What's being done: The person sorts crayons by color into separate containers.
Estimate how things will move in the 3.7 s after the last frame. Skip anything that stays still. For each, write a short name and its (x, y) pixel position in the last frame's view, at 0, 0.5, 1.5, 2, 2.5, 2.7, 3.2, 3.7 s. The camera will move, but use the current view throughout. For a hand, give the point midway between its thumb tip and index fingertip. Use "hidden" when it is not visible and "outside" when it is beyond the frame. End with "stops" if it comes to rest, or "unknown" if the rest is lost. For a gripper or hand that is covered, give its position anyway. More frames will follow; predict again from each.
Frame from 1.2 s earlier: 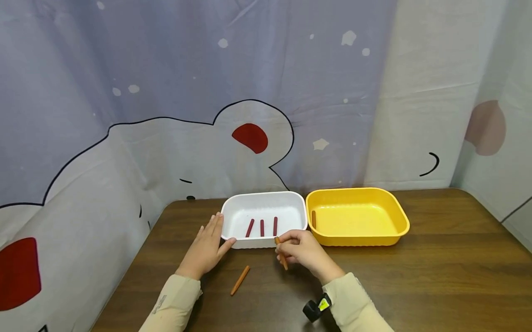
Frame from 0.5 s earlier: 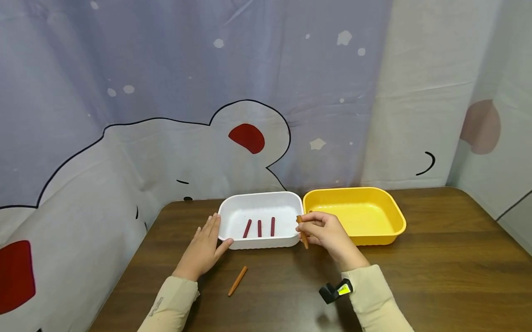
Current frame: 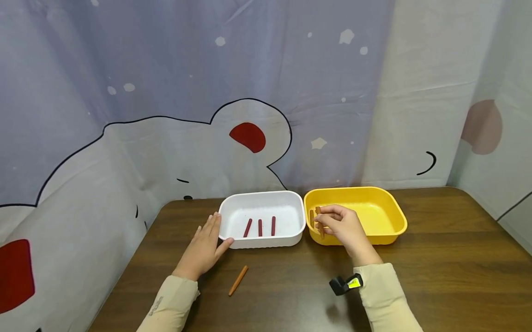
orange crayon: (320, 222) (326, 216) (332, 219) (332, 220) (333, 221) (333, 221) hidden hidden
right hand: (314, 213) (321, 206) (325, 213) (325, 217) (327, 217) (327, 215) (324, 210) unknown

